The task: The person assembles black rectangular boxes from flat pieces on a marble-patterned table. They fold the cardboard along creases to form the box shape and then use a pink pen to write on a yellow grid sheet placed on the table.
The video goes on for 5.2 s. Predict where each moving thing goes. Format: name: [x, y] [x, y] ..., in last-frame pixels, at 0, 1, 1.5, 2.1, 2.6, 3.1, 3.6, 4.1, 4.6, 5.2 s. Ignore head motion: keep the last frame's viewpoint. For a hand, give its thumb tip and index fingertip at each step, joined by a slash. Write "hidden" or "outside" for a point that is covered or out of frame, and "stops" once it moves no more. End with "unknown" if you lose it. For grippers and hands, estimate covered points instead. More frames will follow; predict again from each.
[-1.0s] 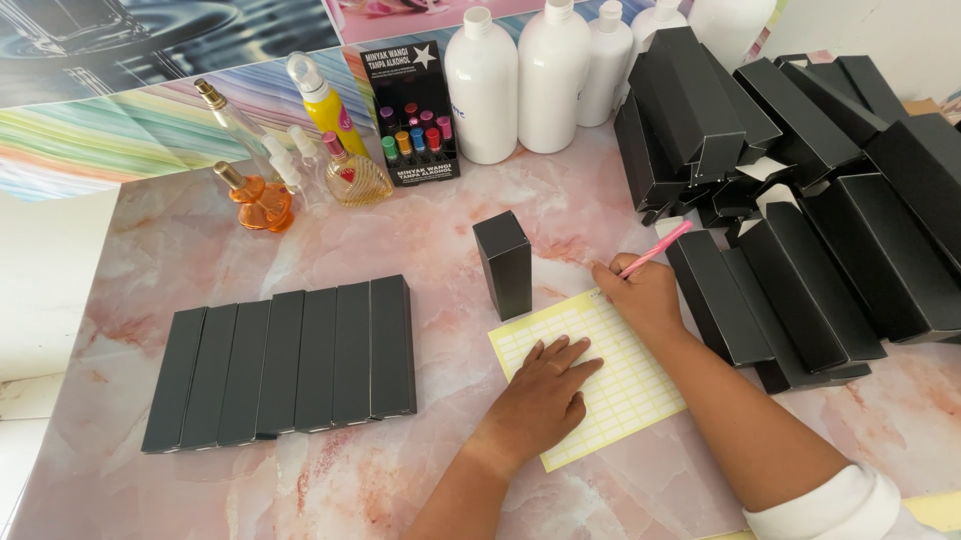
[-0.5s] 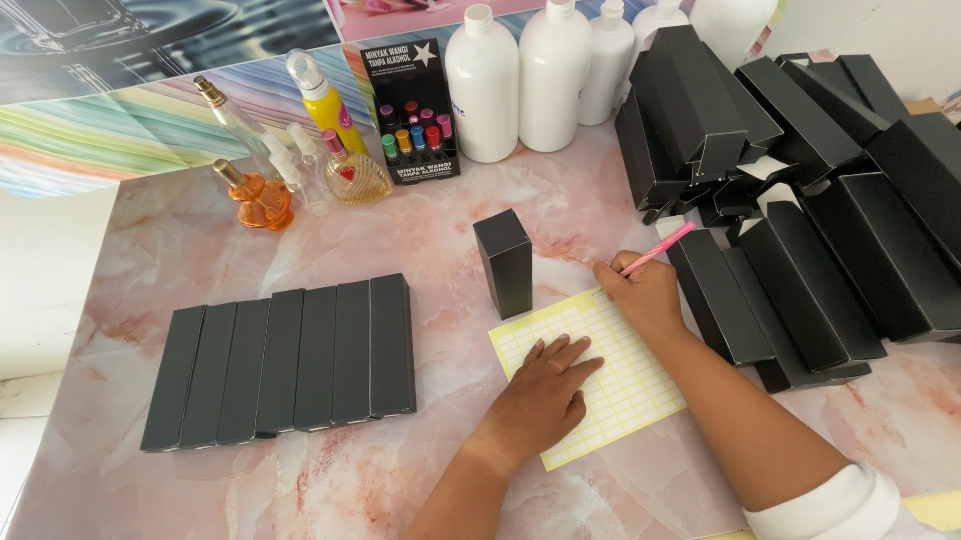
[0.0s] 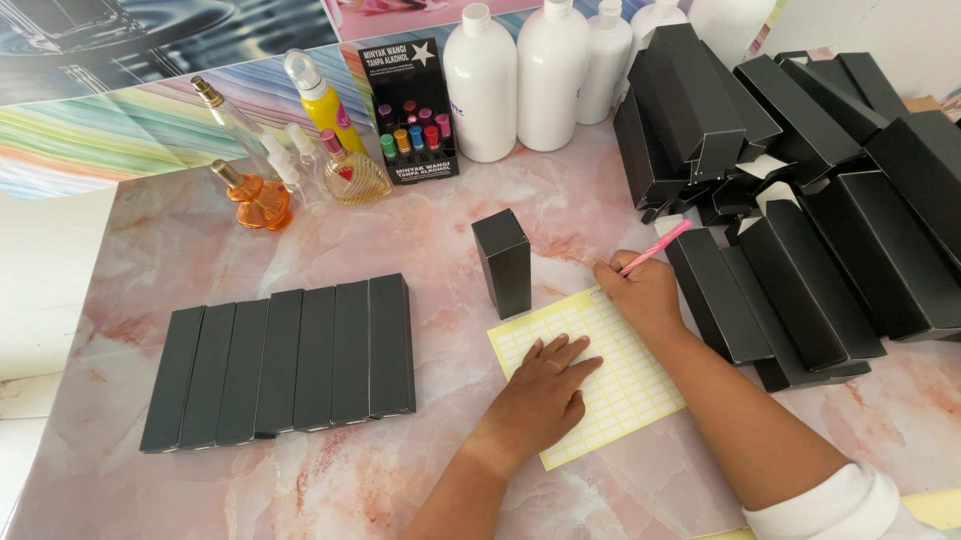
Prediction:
pink pen: [647, 255] [648, 259] [642, 259] [633, 241] [635, 281] [643, 262] stops
black rectangular box: [505, 266] [505, 266] [505, 266] [505, 266] [512, 242] [549, 247] [547, 249] [581, 299] [599, 359] [602, 371]
left hand: [571, 390]/[599, 363] [572, 389]/[598, 363] [571, 388]/[600, 363] [578, 367]/[603, 347] [529, 305]/[454, 266] [534, 308]/[514, 265] [538, 317]/[529, 285] [601, 403]/[539, 289] [575, 381]/[584, 330] [569, 376]/[581, 321]
right hand: [597, 268]/[622, 293] [590, 268]/[618, 297] [588, 267]/[617, 296] [602, 274]/[621, 266] [623, 309]/[642, 272] [538, 220]/[606, 186] [539, 212]/[579, 180] [562, 288]/[615, 213] [654, 386]/[608, 314] [630, 357]/[619, 337]

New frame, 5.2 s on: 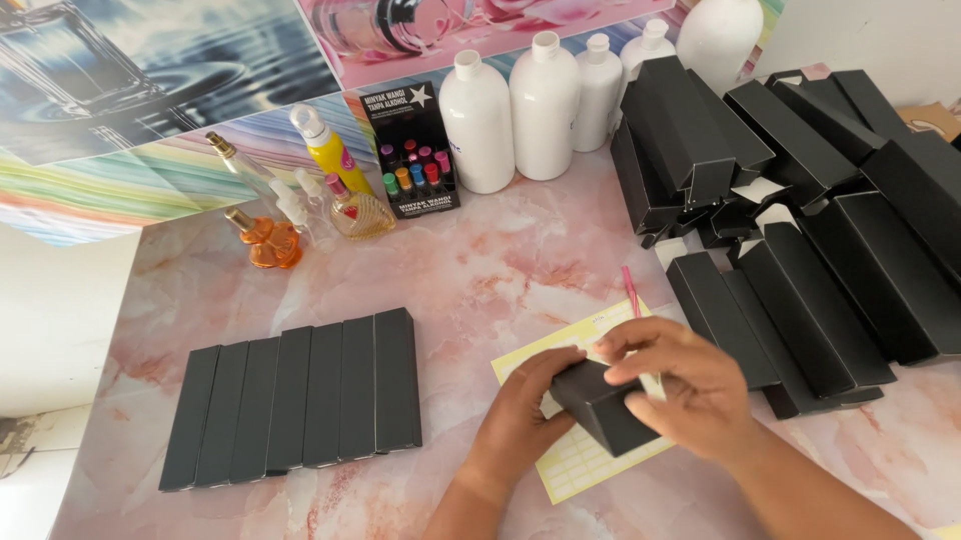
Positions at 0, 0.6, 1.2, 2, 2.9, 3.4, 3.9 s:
black rectangular box: [604, 405] [598, 384] [601, 334] [616, 369] [626, 368] [627, 366] [630, 360]
left hand: [572, 409]/[581, 355] [552, 384]/[552, 335] [591, 399]/[545, 320] [611, 448]/[639, 386] [607, 433]/[648, 403] [649, 466]/[649, 409] [650, 458]/[660, 413]
right hand: [627, 394]/[612, 376] [631, 371]/[631, 356] [640, 352]/[651, 290] [628, 292]/[610, 282] [641, 280]/[626, 280] [676, 278]/[628, 280] [672, 277]/[640, 260]

